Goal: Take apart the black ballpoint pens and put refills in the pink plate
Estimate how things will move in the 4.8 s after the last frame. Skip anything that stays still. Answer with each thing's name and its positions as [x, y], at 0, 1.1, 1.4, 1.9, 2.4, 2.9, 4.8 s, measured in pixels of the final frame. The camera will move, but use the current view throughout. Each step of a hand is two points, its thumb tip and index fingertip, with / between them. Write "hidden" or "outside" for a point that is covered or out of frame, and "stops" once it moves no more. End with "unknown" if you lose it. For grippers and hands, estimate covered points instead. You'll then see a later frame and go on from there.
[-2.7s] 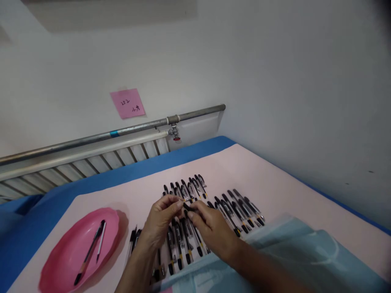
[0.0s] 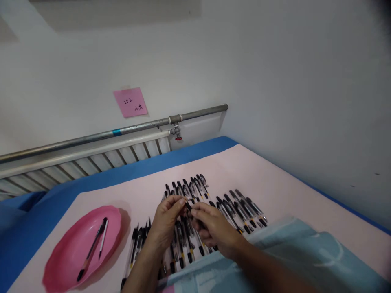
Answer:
black ballpoint pen: [195, 215] [193, 217] [201, 213] [200, 213] [193, 217] [192, 212] [90, 241]
clear and black pen cap: hidden hidden [164, 197] [162, 200] [164, 190] [175, 195] [97, 221]
small metal pen tip: hidden hidden [191, 197] [191, 197] [183, 208] hidden hidden
left hand: [185, 199]/[186, 200] [186, 201]/[185, 205] [166, 194]/[169, 190] [161, 202]/[164, 204] [163, 191]/[162, 187] [178, 195]/[177, 191] [100, 221]/[103, 224]
right hand: [192, 210]/[192, 214] [190, 212]/[192, 216] [195, 203]/[197, 207] [195, 203]/[197, 207] [189, 213]/[190, 218] [191, 212]/[189, 216] [189, 218]/[183, 210]

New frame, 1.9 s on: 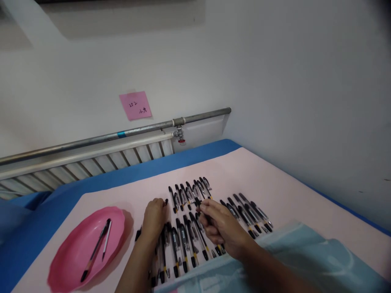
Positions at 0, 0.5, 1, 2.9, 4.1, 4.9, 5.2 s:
black ballpoint pen: [205, 216] [197, 220] [197, 214] [95, 242] [105, 246] stops
black ballpoint pen: [172, 199] [172, 199] hidden hidden [175, 194] [210, 203] [207, 207]
clear and black pen cap: [166, 203] [168, 192] [179, 197] [101, 222] [116, 223] stops
small metal pen tip: [195, 200] [187, 211] hidden hidden hidden hidden hidden
left hand: [164, 204]/[167, 206] [167, 193]/[165, 189] [182, 197]/[181, 194] [104, 222]/[106, 225] [175, 194]/[173, 190] [169, 201]/[174, 193] [172, 197]/[171, 197]
right hand: [200, 206]/[201, 210] [193, 216]/[194, 221] [195, 215]/[193, 219] [194, 221]/[187, 213] [202, 209]/[195, 208] [208, 195]/[206, 205] [205, 198]/[202, 208]

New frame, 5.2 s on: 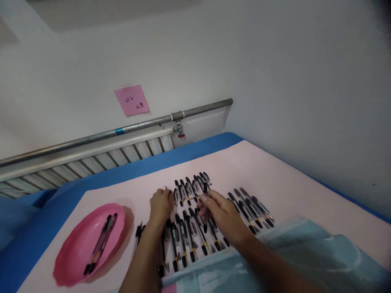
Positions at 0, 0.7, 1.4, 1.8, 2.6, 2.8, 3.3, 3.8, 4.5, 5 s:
black ballpoint pen: [205, 203] [204, 207] [198, 210] [199, 210] [204, 205] [205, 205] [203, 206] [197, 209] [201, 206] [201, 207]
thin black pen refill: [167, 193] [160, 192] [170, 179] [173, 180] [187, 185] hidden hidden hidden hidden hidden
small metal pen tip: hidden [174, 206] [174, 206] [174, 206] [174, 206] [174, 206] [173, 205] [181, 187] [190, 193] [190, 192]
left hand: [171, 193]/[171, 193] [161, 193]/[161, 197] [175, 183]/[172, 179] [179, 183]/[175, 180] [187, 187]/[191, 185] [174, 189]/[175, 190] [171, 206]/[175, 207] [180, 187]/[181, 184] [189, 191]/[189, 189] [191, 191]/[192, 190]
right hand: [203, 195]/[200, 205] [201, 199]/[202, 210] [195, 209]/[187, 207] [196, 208]/[189, 210] [200, 202]/[195, 205] [201, 203]/[196, 202] [200, 202]/[195, 204] [195, 208]/[190, 213] [199, 204]/[198, 215] [198, 203]/[197, 211]

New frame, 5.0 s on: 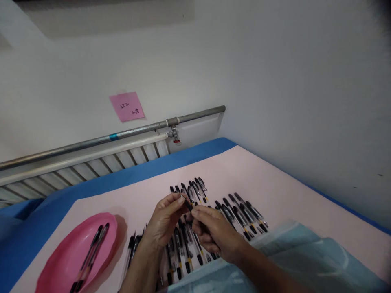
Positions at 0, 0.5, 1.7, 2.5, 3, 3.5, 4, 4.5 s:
black ballpoint pen: [195, 214] [195, 214] [196, 213] [196, 216] [210, 212] [208, 213] [206, 214] [195, 215]
clear and black pen cap: [171, 201] [171, 201] [171, 201] [171, 201] [171, 201] [170, 201] [168, 203] [172, 192]
small metal pen tip: [184, 199] hidden hidden hidden [194, 204] [193, 204] [189, 206] hidden
left hand: [184, 198]/[186, 196] [185, 195]/[185, 198] [184, 193]/[186, 197] [184, 196]/[184, 201] [170, 191]/[172, 189] [169, 203]/[170, 199] [166, 203]/[165, 200] [174, 193]/[174, 189]
right hand: [192, 210]/[191, 219] [192, 210]/[194, 222] [193, 209]/[196, 223] [190, 211]/[190, 220] [202, 197]/[199, 204] [201, 198]/[199, 204] [198, 201]/[195, 206] [191, 212]/[193, 224]

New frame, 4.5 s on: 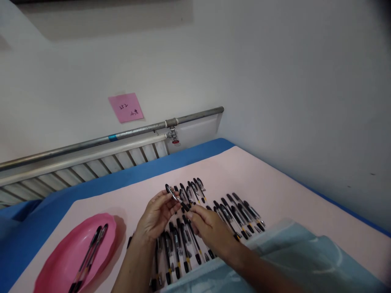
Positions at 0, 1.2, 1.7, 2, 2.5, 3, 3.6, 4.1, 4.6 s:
black ballpoint pen: [193, 215] [189, 209] [52, 263] [70, 262] [88, 256] stops
black ballpoint pen: [173, 199] [173, 199] [173, 199] [173, 199] [173, 199] [201, 198] [248, 197] [246, 192] [245, 194]
clear and black pen cap: [170, 192] [184, 199] [66, 237] [80, 234] [97, 231] stops
thin black pen refill: hidden hidden hidden hidden hidden [193, 198] [182, 198] [175, 198] [176, 191]
left hand: [173, 194]/[173, 190] [191, 203]/[188, 204] [66, 238]/[73, 235] [75, 240]/[82, 240] [165, 203]/[163, 201] unknown
right hand: [189, 212]/[192, 224] [189, 212]/[184, 201] [194, 231]/[189, 219] [225, 199]/[222, 195] [239, 181]/[233, 183] [244, 184]/[236, 187] [245, 178]/[238, 181] [239, 181]/[228, 182] [238, 189]/[232, 196]

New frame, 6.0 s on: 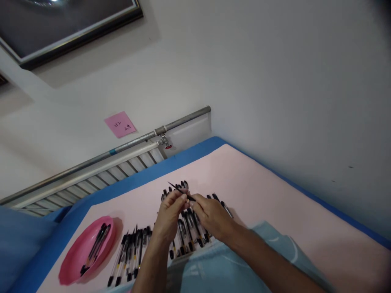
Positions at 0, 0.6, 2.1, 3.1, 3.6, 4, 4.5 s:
black ballpoint pen: [197, 203] [198, 199] [192, 210] [194, 212] stops
left hand: [184, 193]/[185, 190] [160, 205]/[158, 207] [175, 200]/[175, 199] [181, 200]/[180, 202] [183, 200]/[182, 204] [183, 202]/[182, 205] [181, 202]/[180, 208]
right hand: [192, 201]/[186, 200] [192, 198]/[191, 203] [188, 210]/[187, 211] stops

